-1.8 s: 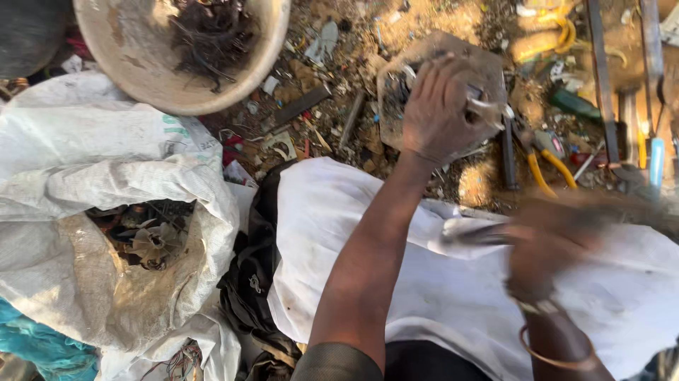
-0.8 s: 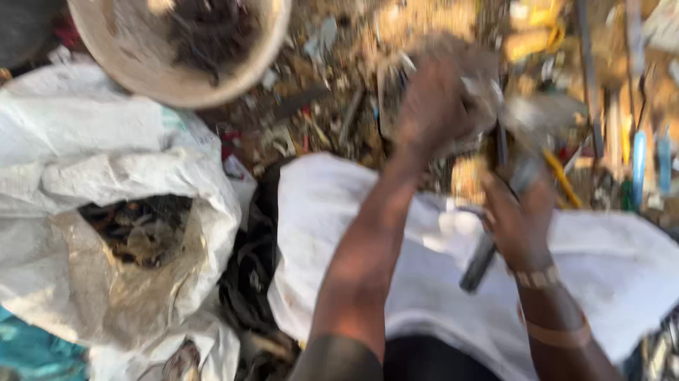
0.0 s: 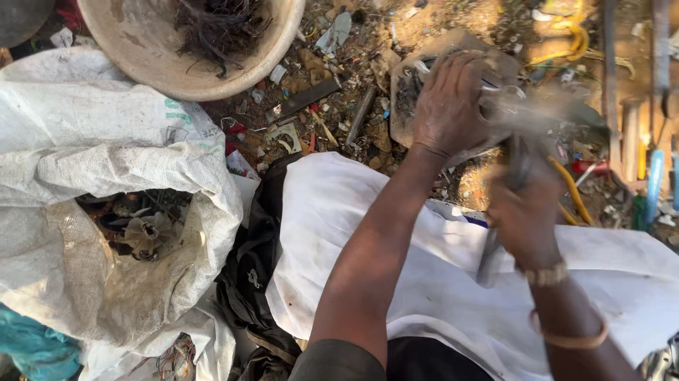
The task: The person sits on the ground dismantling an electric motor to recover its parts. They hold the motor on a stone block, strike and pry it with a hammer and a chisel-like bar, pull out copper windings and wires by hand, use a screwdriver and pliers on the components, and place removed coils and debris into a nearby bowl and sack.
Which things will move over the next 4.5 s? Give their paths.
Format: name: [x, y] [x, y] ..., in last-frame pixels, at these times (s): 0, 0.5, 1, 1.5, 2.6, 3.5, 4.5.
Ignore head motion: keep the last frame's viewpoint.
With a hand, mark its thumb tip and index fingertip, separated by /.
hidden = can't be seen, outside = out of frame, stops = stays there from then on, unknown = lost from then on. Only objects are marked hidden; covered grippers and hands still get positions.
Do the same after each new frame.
steel hammer with dark handle: [515, 175] [573, 179] [592, 209] [600, 254] [543, 164] [581, 162] [603, 233]
silver open-ended spanner: [488, 91] [487, 86] [490, 96] [484, 85] [481, 87] [485, 86] [474, 82]
left hand: [516, 130]/[480, 67] [510, 115]/[479, 54] [511, 114]/[490, 59] [516, 117]/[480, 57] [508, 108]/[476, 58] stops
right hand: [510, 190]/[522, 191] [538, 191]/[550, 190] [550, 200]/[559, 207] [596, 210]/[604, 216] [522, 179]/[538, 173] [528, 175]/[544, 176] [576, 212]/[597, 211]

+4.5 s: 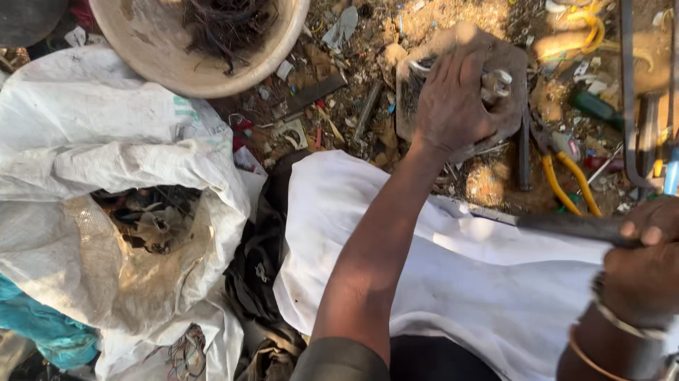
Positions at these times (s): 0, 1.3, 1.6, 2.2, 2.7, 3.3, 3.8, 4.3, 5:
steel hammer with dark handle: [615, 231] [579, 202] [594, 230] [516, 169] [540, 182] [565, 252] [541, 225] [602, 215] [539, 171]
silver open-ended spanner: [483, 76] [467, 78] [470, 79] [457, 73] [459, 72] [448, 80] [446, 75] [450, 77] [442, 80]
left hand: [519, 99]/[482, 50] [521, 103]/[484, 58] [519, 108]/[486, 56] [516, 117]/[484, 61] [509, 97]/[483, 55] [503, 114]/[473, 59] [504, 111]/[469, 59] [510, 94]/[468, 51] [498, 124]/[462, 54]
right hand: [586, 209]/[608, 208] [538, 174]/[556, 175] [575, 195]/[590, 197] [491, 178]/[506, 176] [502, 173]/[522, 178] [575, 224]/[584, 208] [560, 207]/[535, 199] [624, 183]/[598, 186] [536, 153]/[533, 168]

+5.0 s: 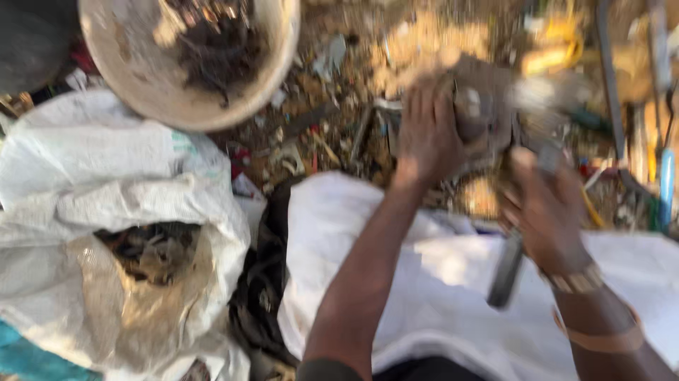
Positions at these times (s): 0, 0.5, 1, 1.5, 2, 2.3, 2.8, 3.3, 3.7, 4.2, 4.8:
steel hammer with dark handle: [533, 185] [552, 185] [525, 187] [505, 199] [500, 251] [502, 232] [498, 239] stops
silver open-ended spanner: [430, 104] [423, 109] [421, 111] [418, 110] [435, 123] [424, 100] [327, 134] stops
left hand: [489, 139]/[447, 75] [483, 135]/[445, 82] [486, 133]/[444, 82] [482, 149]/[436, 81] [425, 119]/[435, 97] [431, 108]/[439, 100] [403, 91]/[382, 57] [406, 87]/[397, 92] [363, 96]/[363, 92] [372, 85]/[380, 87] [371, 72]/[350, 60]
right hand: [529, 167]/[527, 181] [544, 158]/[536, 173] [510, 167]/[501, 187] [485, 190]/[489, 197] [486, 242]/[484, 231] [502, 254]/[511, 220] [448, 69]/[454, 73] [437, 61]/[461, 90] [448, 63]/[479, 108] [483, 89]/[506, 63] [483, 114]/[488, 105]

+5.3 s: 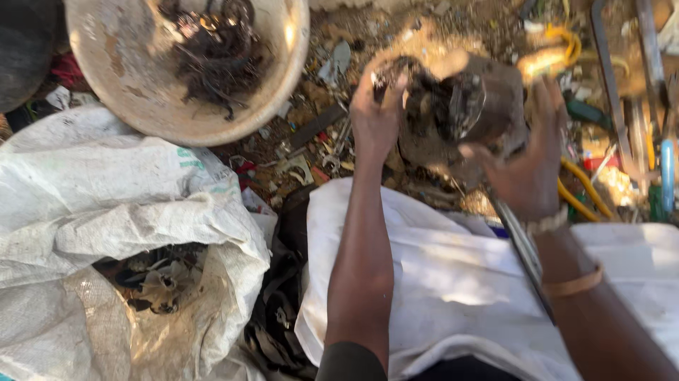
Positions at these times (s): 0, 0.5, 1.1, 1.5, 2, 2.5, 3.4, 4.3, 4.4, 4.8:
steel hammer with dark handle: [518, 238] [518, 238] [514, 231] [511, 235] [512, 235] [512, 236] [526, 231] [674, 260] [654, 240] [673, 257]
motor stator with copper windings: [472, 104] [464, 107] [459, 109] [459, 109] [459, 109] [463, 106] [468, 102] [467, 98] [467, 98] [451, 106]
silver open-ended spanner: [341, 146] [341, 146] [341, 146] [358, 115] [491, 88] [582, 91] [563, 97] [550, 102] [555, 101] [565, 102]
left hand: [403, 80]/[392, 59] [347, 113]/[341, 103] [319, 110]/[314, 106] [330, 127]/[323, 124] [349, 94]/[351, 83] [574, 90]/[552, 88] [527, 101]/[518, 81] [520, 83]/[509, 85] [518, 83]/[509, 82] [497, 94]/[476, 75]
right hand: [459, 149]/[526, 82] [446, 166]/[506, 99] [503, 219]/[514, 205] [501, 213]/[505, 204] [497, 208]/[502, 200] [505, 206]/[507, 199] [509, 235]/[511, 216] [664, 221]/[665, 224] [634, 208]/[641, 212] [636, 211]/[632, 214]

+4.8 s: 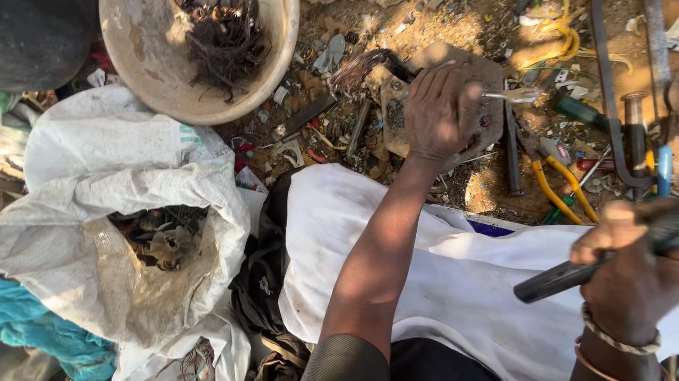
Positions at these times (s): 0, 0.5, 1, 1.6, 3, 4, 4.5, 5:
steel hammer with dark handle: [621, 259] [629, 252] [625, 222] [654, 241] [534, 163] [543, 139] [590, 122] [645, 200]
motor stator with copper windings: [440, 101] [442, 105] [441, 104] [451, 100] [464, 100] [463, 97] [462, 104] [462, 102]
silver open-ended spanner: [488, 95] [477, 95] [472, 86] [482, 82] [492, 83] [487, 83] stops
left hand: [474, 89]/[461, 70] [479, 103]/[457, 74] [489, 108]/[460, 70] [489, 105]/[465, 76] [497, 99]/[468, 78] [496, 83]/[481, 67] [497, 87]/[478, 72] [493, 87]/[474, 71]
right hand: [605, 214]/[601, 218] [602, 219]/[611, 222] [590, 218]/[589, 213] [642, 217]/[659, 224] [535, 174]/[553, 172] [543, 160]/[561, 150] [572, 164]/[590, 150] [610, 179]/[628, 164]

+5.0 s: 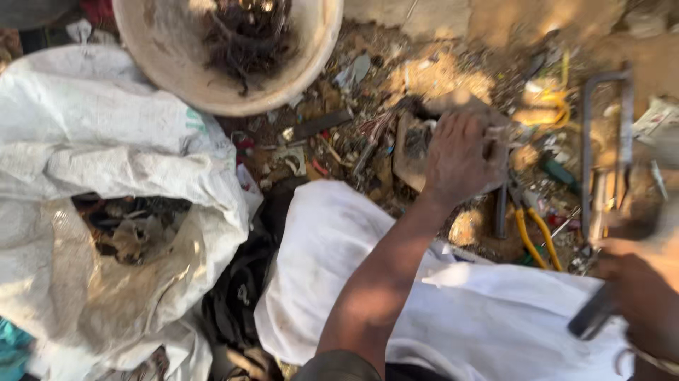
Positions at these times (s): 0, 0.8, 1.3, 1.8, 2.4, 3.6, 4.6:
steel hammer with dark handle: [631, 270] [563, 209] [623, 280] [552, 244] [473, 283] [472, 292] [472, 292]
silver open-ended spanner: [496, 133] [496, 127] [496, 122] [491, 126] [408, 125] hidden [535, 171]
left hand: [501, 140]/[487, 123] [507, 144]/[484, 123] [505, 137]/[491, 119] [504, 129]/[489, 111] [425, 132]/[418, 130] [439, 138]/[414, 144] [516, 184]/[541, 153]
right hand: [595, 244]/[608, 233] [535, 223]/[545, 211] [600, 237]/[613, 223] [518, 244]/[531, 247] [458, 286]/[470, 263] [445, 184]/[494, 112] [571, 195]/[573, 191]

